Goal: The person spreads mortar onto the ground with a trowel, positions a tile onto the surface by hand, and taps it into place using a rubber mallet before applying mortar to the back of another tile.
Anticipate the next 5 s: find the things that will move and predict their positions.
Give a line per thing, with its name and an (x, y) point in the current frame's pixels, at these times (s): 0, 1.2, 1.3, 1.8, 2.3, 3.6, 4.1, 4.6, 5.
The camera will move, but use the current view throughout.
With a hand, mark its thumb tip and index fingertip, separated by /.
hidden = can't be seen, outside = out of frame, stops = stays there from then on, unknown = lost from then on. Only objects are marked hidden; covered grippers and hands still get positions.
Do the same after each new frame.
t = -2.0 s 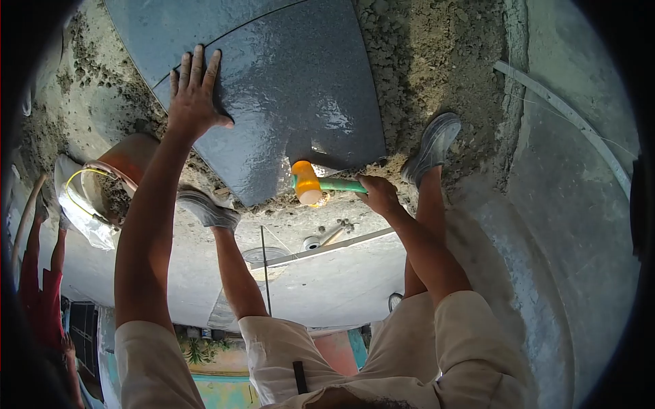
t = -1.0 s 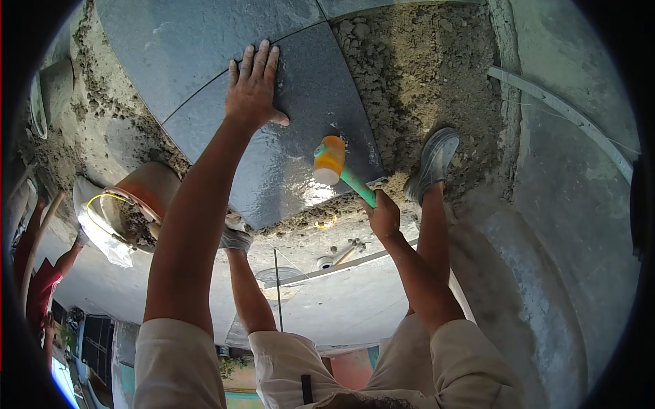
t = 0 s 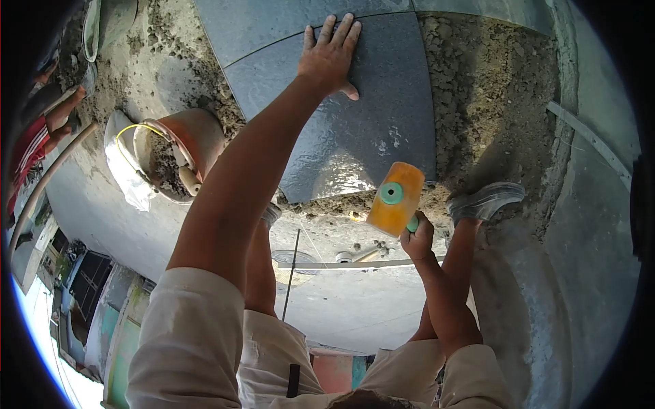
rubber mallet with orange head and green handle: (400, 206) (386, 181) (377, 172) (375, 168) (378, 183) hidden (350, 184) (353, 194) (350, 194)
left hand: (352, 91)/(360, 23) (283, 168)/(286, 119) (213, 237)/(196, 186) (119, 284)/(102, 257) (275, 169)/(289, 121) unknown
right hand: (396, 221)/(407, 218) (379, 226)/(391, 228) (376, 220)/(393, 221) (369, 216)/(388, 218) (346, 225)/(365, 221) unknown

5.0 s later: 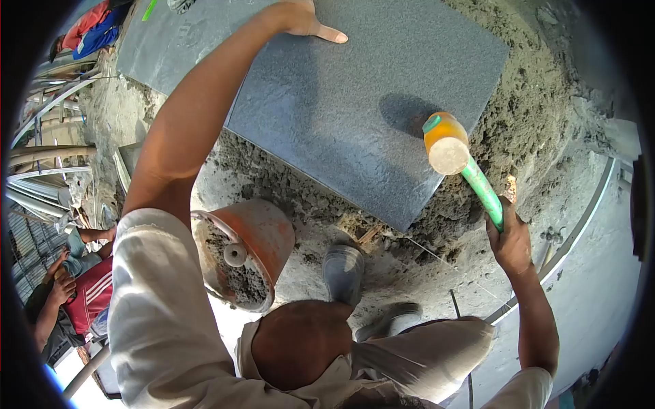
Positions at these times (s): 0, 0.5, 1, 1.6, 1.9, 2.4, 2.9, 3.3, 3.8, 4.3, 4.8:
rubber mallet with orange head and green handle: (464, 164) (491, 152) (480, 108) (481, 36) (447, 35) (472, 48) (530, 80) (446, 166) (513, 141) (437, 32) (388, 5)
left hand: (334, 42)/outside (383, 4)/outside (381, 4)/outside (318, 62)/(286, 7) (319, 64)/(286, 8) (317, 62)/(283, 5) (297, 123)/(294, 44) unknown
right hand: (491, 219)/(499, 196) (509, 196)/(521, 172) (505, 173)/(516, 149) (502, 121)/(515, 105) (475, 118)/(486, 121) (470, 130)/(469, 143) (510, 187)/(509, 179) (491, 215)/(498, 193) (503, 212)/(517, 196) (446, 124)/(459, 133) (407, 84)/(430, 93)

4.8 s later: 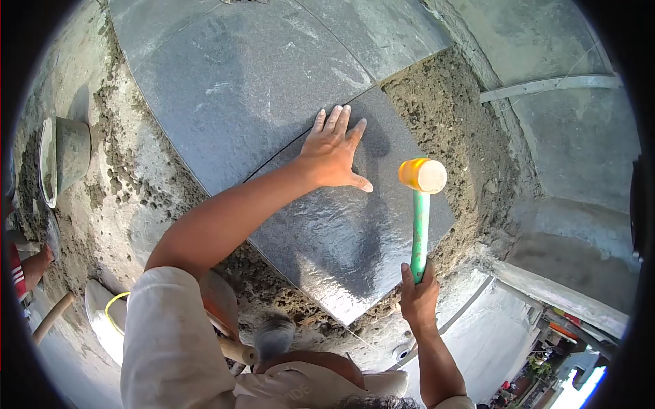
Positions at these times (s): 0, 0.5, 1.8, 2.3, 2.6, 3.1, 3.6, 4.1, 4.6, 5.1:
rubber mallet with orange head and green handle: (422, 195) (434, 202) (445, 247) (419, 263) (403, 271) (379, 284) (412, 259) (422, 254) (427, 254) (409, 248)
right hand: (408, 264)/(414, 269) (419, 253)/(434, 248) (411, 296)/(417, 298) unknown

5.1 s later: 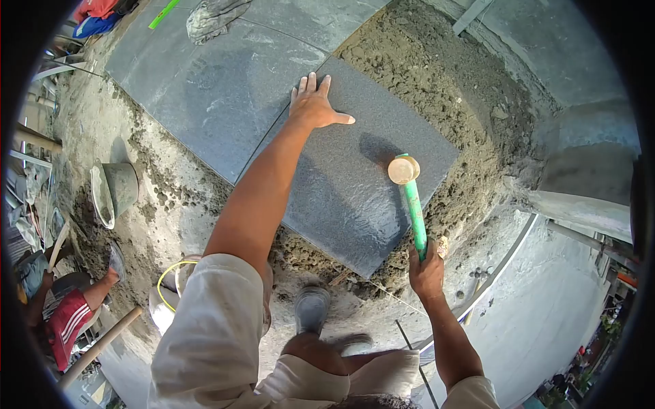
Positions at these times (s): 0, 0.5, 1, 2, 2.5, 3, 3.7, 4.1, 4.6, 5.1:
rubber mallet with orange head and green handle: (408, 186) (413, 179) (460, 155) (475, 134) stops
left hand: (351, 120)/(325, 74) (336, 134)/(322, 79) (336, 133)/(325, 79) (303, 180)/(298, 124) (250, 211)/(231, 195) (273, 213)/(264, 185) (288, 181)/(240, 172) (282, 185)/(245, 170) (319, 157)/(310, 102) (335, 112)/(334, 60)
right hand: (412, 248)/(424, 239) (402, 241)/(418, 234) (443, 210)/(457, 211) (371, 269)/(403, 241) (368, 264)/(399, 234) (358, 236)/(378, 208) (357, 233)/(379, 201) (357, 233)/(379, 202) (369, 198)/(392, 153) (373, 192)/(397, 140)

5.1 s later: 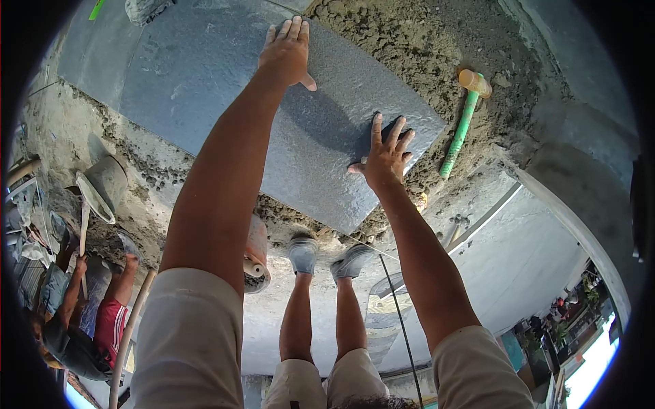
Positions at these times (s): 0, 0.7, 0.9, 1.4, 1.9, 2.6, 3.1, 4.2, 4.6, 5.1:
dark gray square tile with reddish back: (333, 123) (333, 123) (333, 123) (333, 123) (328, 132) (327, 131) (334, 140) outside outside (225, 403)
left hand: (310, 84)/(306, 22) (308, 83)/(307, 22) (309, 81)/(307, 26) (248, 175)/(246, 180) (280, 197)/(278, 206) (261, 188)/(253, 194) (251, 177)/(259, 189) outside outside outside
right hand: (352, 168)/(379, 114) (353, 168)/(380, 116) (353, 169)/(380, 115) (378, 200)/(381, 207) (366, 200)/(367, 208) (370, 201)/(368, 209) (394, 210)/(381, 203) unknown

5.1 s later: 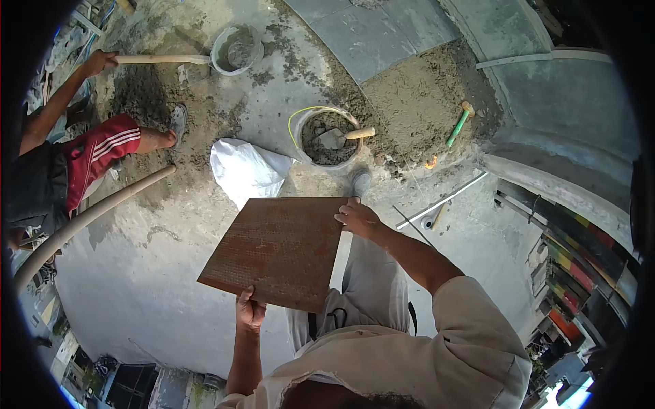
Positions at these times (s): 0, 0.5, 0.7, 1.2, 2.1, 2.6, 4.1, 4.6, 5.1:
dark gray square tile with reddish back: (278, 253) (245, 194) (241, 182) (239, 192) (228, 163) (225, 151) stops
trowel with wooden handle: (343, 137) (343, 138) (343, 141) (350, 155) (252, 39) (246, 26) (249, 72) (261, 109) (258, 112)
gray-green bucket of wet mortar: (237, 50) (237, 50) (237, 50) (237, 50) (237, 50) (240, 54) (243, 102) (243, 103) (238, 100)
left hand: (251, 288)/(253, 274) (234, 237)/(227, 226) (226, 220)/(221, 210) (225, 219)/(224, 217) (211, 172)/(205, 176) (238, 72)/(236, 71) (236, 116)/(235, 112) (233, 115)/(229, 110) (226, 112)/(227, 109)
right hand: (347, 225)/(347, 216) (355, 138)/(365, 125) (350, 142)/(361, 131) (362, 179)/(369, 177) (265, 46)/(263, 33) (264, 13)/(246, 18) (264, 67)/(252, 72) (270, 108)/(264, 103) (264, 119)/(263, 109)

